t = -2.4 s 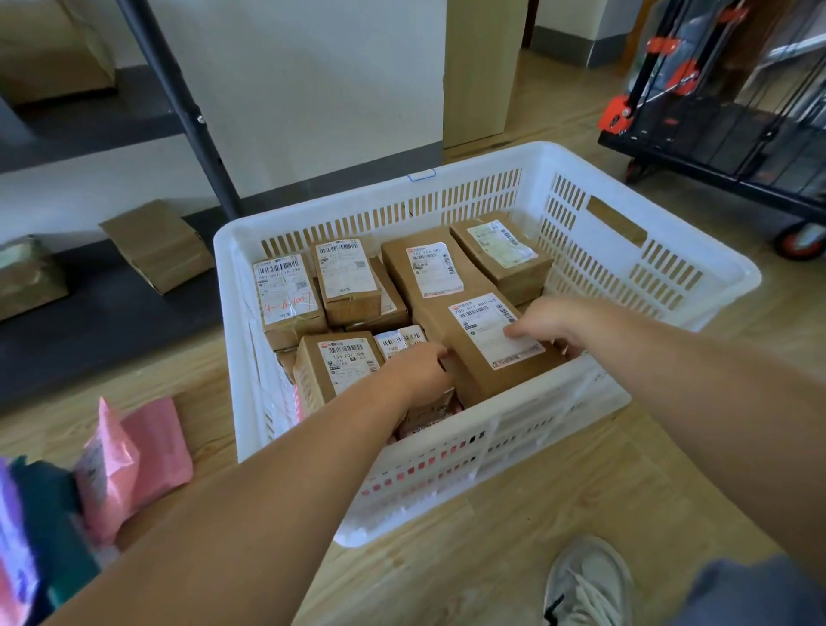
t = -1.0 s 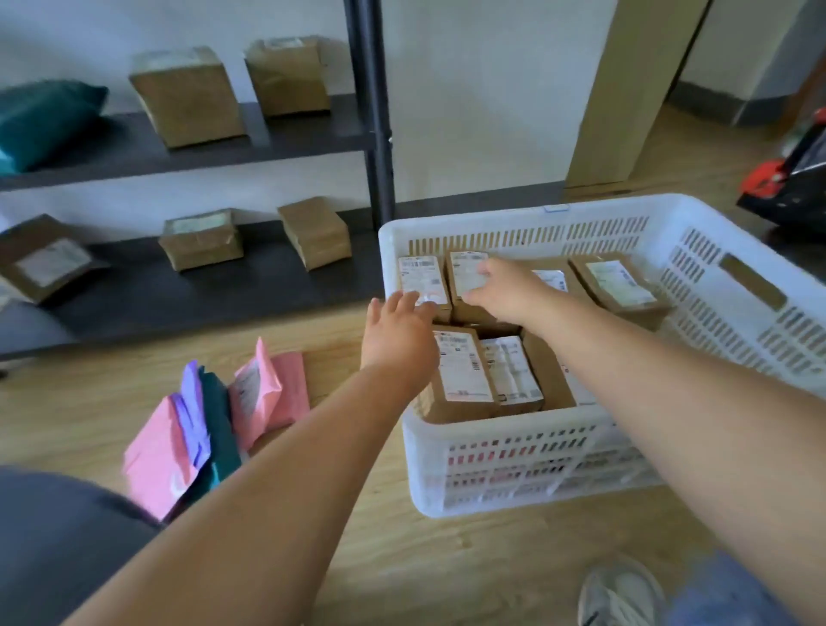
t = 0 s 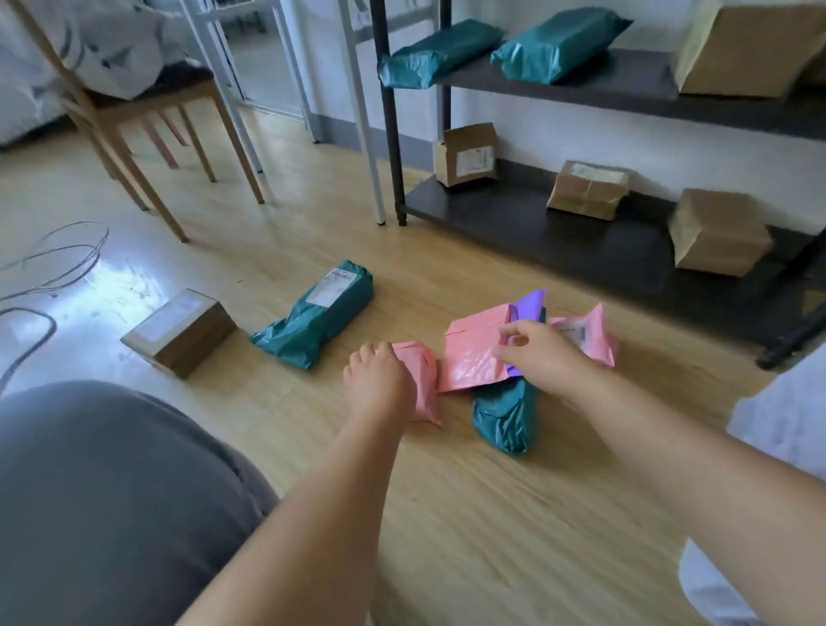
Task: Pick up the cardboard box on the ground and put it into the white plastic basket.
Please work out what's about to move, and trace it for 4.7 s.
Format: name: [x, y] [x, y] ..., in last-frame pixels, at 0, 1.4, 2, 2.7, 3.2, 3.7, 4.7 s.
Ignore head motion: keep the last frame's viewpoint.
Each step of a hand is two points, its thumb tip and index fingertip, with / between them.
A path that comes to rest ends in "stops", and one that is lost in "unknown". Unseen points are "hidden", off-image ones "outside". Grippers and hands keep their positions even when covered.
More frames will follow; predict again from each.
cardboard box with blue-striped label: [178, 332] [178, 332] [169, 329] [227, 285] [342, 258] [438, 234] [815, 197]
left hand: [393, 362]/[385, 346] [167, 359]/[155, 356] [155, 358]/[138, 360] [204, 306]/[191, 315] [312, 280]/[289, 275] [403, 254]/[384, 245] [748, 253]/[715, 239]
right hand: [492, 350]/[499, 331] [227, 323]/[233, 308] [195, 318]/[209, 291] [252, 275]/[262, 258] [374, 258]/[383, 236] [467, 248]/[474, 238] [809, 254]/outside

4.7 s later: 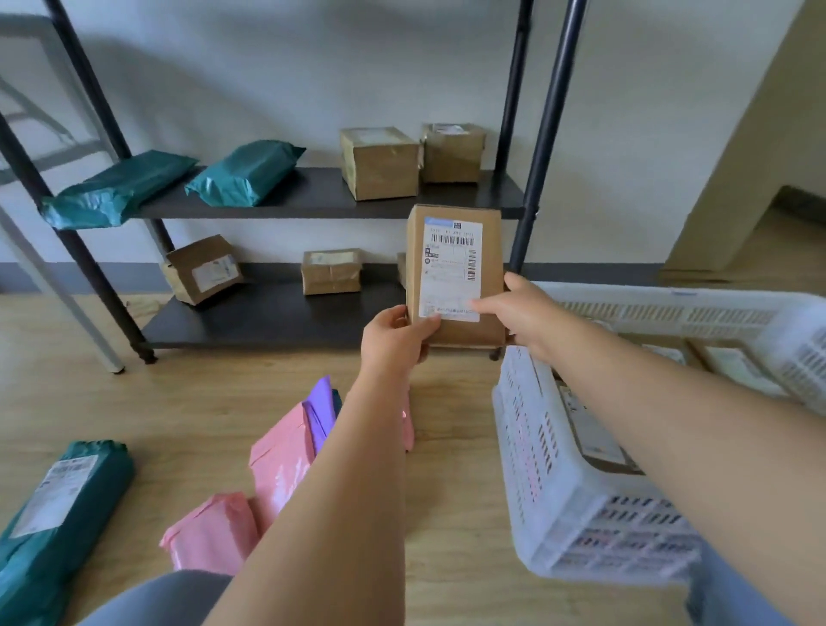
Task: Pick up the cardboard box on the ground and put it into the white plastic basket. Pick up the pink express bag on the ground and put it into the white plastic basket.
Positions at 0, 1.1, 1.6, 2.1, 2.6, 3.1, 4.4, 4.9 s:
cardboard box with blue-striped label: [454, 275] [816, 366] outside [811, 455] [792, 467] [790, 450] stops
flat pink express bag: [281, 458] [281, 458] [281, 458] [281, 458] [281, 458] [281, 458] [287, 451] [295, 415]
left hand: [440, 317]/[421, 310] [815, 375]/[764, 369] outside/[823, 451] [822, 474]/[793, 466] [790, 466]/[788, 475] [638, 356]/[648, 342] [314, 464]/[311, 473] [301, 449]/[302, 446]
right hand: [470, 307]/[477, 282] outside outside outside outside [704, 383]/[686, 356] [394, 439]/[385, 432] [407, 419]/[396, 415]

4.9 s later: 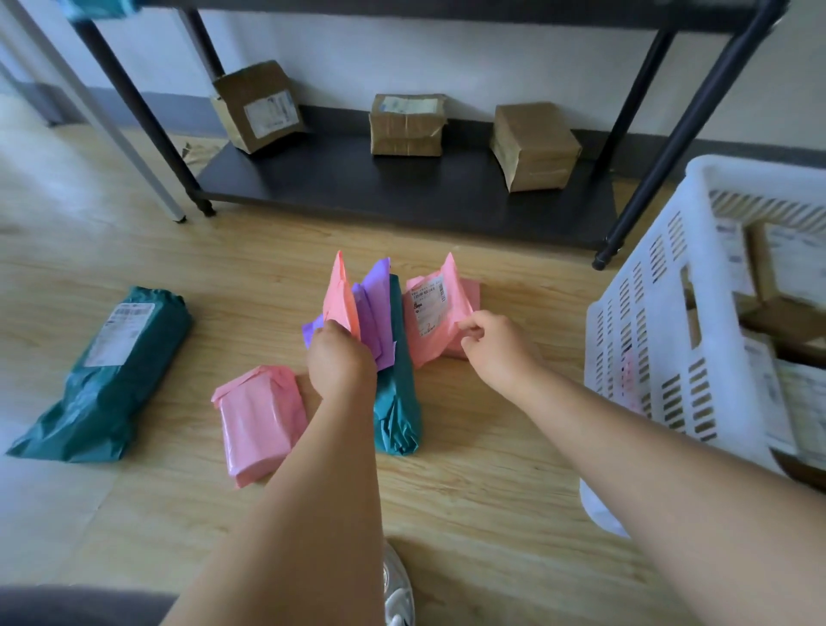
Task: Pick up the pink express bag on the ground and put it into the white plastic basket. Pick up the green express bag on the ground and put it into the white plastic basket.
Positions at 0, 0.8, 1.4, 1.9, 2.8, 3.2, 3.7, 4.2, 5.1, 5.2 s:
flat pink express bag: [339, 299] [752, 207] outside outside [824, 413] [818, 403] stops
green express bag: [396, 385] [396, 385] [396, 385] [396, 385] [396, 385] [396, 385] [396, 385] [391, 359] [435, 372] [452, 362]
left hand: [338, 343]/[341, 338] [667, 251]/[682, 242] outside outside [816, 358]/outside [473, 357]/[454, 315] [371, 413]/[367, 393] [405, 383]/[394, 391] [407, 407]/[414, 408] [421, 397]/[431, 404]
right hand: [472, 332]/[458, 323] [785, 262]/[752, 295] outside outside outside [741, 364]/[706, 335] [492, 395]/[482, 377] [495, 399]/[488, 385] [530, 387]/[527, 368] [538, 382]/[537, 367]

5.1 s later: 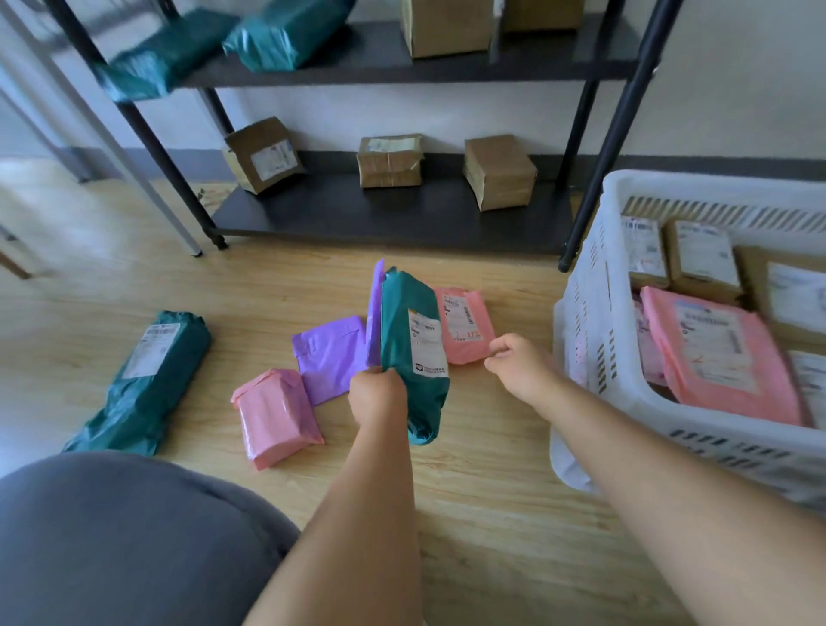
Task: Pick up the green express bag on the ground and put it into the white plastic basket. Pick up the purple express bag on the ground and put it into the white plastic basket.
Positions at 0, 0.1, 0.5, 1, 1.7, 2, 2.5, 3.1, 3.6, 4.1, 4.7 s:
green express bag: [413, 351] [422, 338] [497, 267] [667, 213] outside [816, 309] [750, 307] [763, 305] [787, 304] stops
purple express bag: [374, 314] [374, 314] [374, 314] [374, 314] [374, 314] [374, 314] [374, 314] [374, 314] [374, 314] [374, 314] [396, 332]
left hand: [392, 380]/[399, 382] [401, 369]/[409, 373] [467, 312]/[478, 310] [649, 264]/[650, 278] [820, 322]/[814, 303] [740, 364]/[731, 324] [714, 348]/[713, 322] [699, 305]/[716, 272] [493, 295]/[499, 263] [410, 355]/[405, 341] [427, 359]/[420, 355]
right hand: [487, 357]/[488, 345] [491, 350]/[493, 341] [546, 251]/[556, 292] [756, 224]/[728, 224] outside outside [823, 304]/outside [811, 293]/outside [620, 254]/[614, 227] [486, 338]/[483, 328] [478, 351]/[476, 342]

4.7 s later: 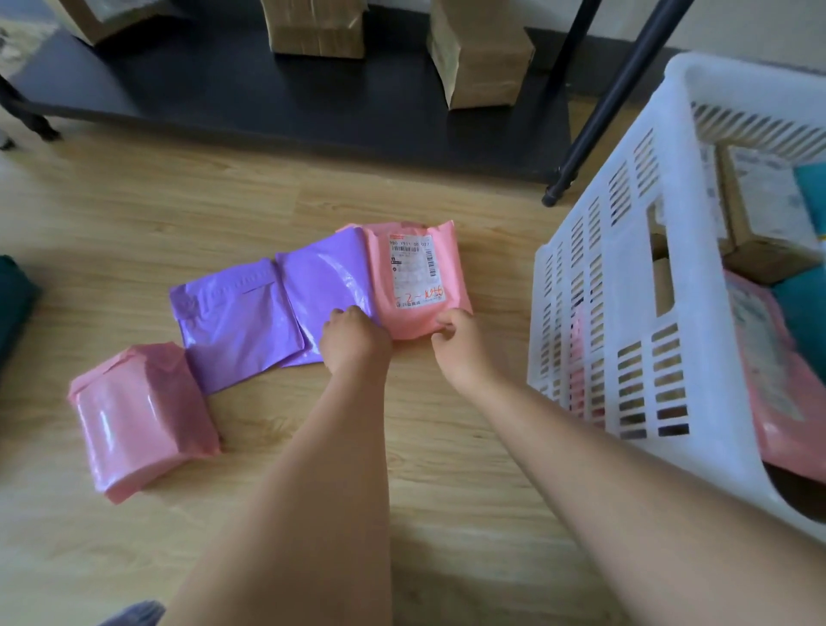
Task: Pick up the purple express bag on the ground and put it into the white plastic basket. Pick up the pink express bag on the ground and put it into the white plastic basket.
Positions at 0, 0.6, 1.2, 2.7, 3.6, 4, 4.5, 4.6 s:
purple express bag: [325, 290] [324, 288] [397, 204] outside [809, 385] [784, 381] stops
small pink express bag with label: [414, 278] [415, 283] [442, 297] [442, 297] [442, 297] [442, 297] [442, 297] [436, 290]
left hand: [368, 334]/[359, 326] [341, 333]/[340, 319] [341, 243]/[363, 224] outside [722, 302]/[708, 248] [398, 303]/[385, 274] [378, 333]/[374, 308] [386, 324]/[380, 298]
right hand: [441, 331]/[437, 315] [455, 332]/[449, 313] [493, 288]/[480, 252] outside outside [560, 335]/[552, 290] [474, 345]/[481, 332] [472, 344]/[476, 330]

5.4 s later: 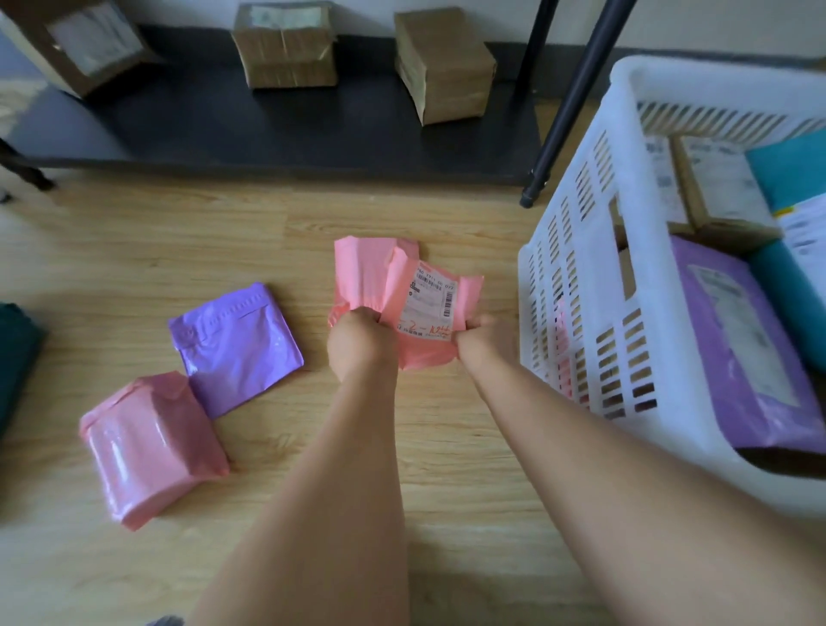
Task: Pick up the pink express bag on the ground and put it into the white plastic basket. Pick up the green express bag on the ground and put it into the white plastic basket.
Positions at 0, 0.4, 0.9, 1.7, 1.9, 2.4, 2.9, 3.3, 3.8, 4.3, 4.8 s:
small pink express bag with label: [427, 307] [445, 275] [800, 80] outside [810, 346] [790, 341] [786, 356] stops
left hand: [378, 326]/[380, 320] [370, 291]/[368, 288] [630, 148]/[630, 167] [802, 356]/[743, 350] [774, 365]/[706, 375] [800, 326]/[775, 284] [523, 205]/[508, 158] [466, 131]/[456, 92] [488, 113]/[480, 70] [365, 103]/[343, 64] unknown
right hand: [458, 336]/[445, 331] [484, 310]/[475, 307] [795, 182]/[760, 166] outside outside/[818, 338] outside [719, 255]/[700, 199] [551, 129]/[540, 88] [577, 104]/[555, 67] [589, 31]/[539, 10] outside

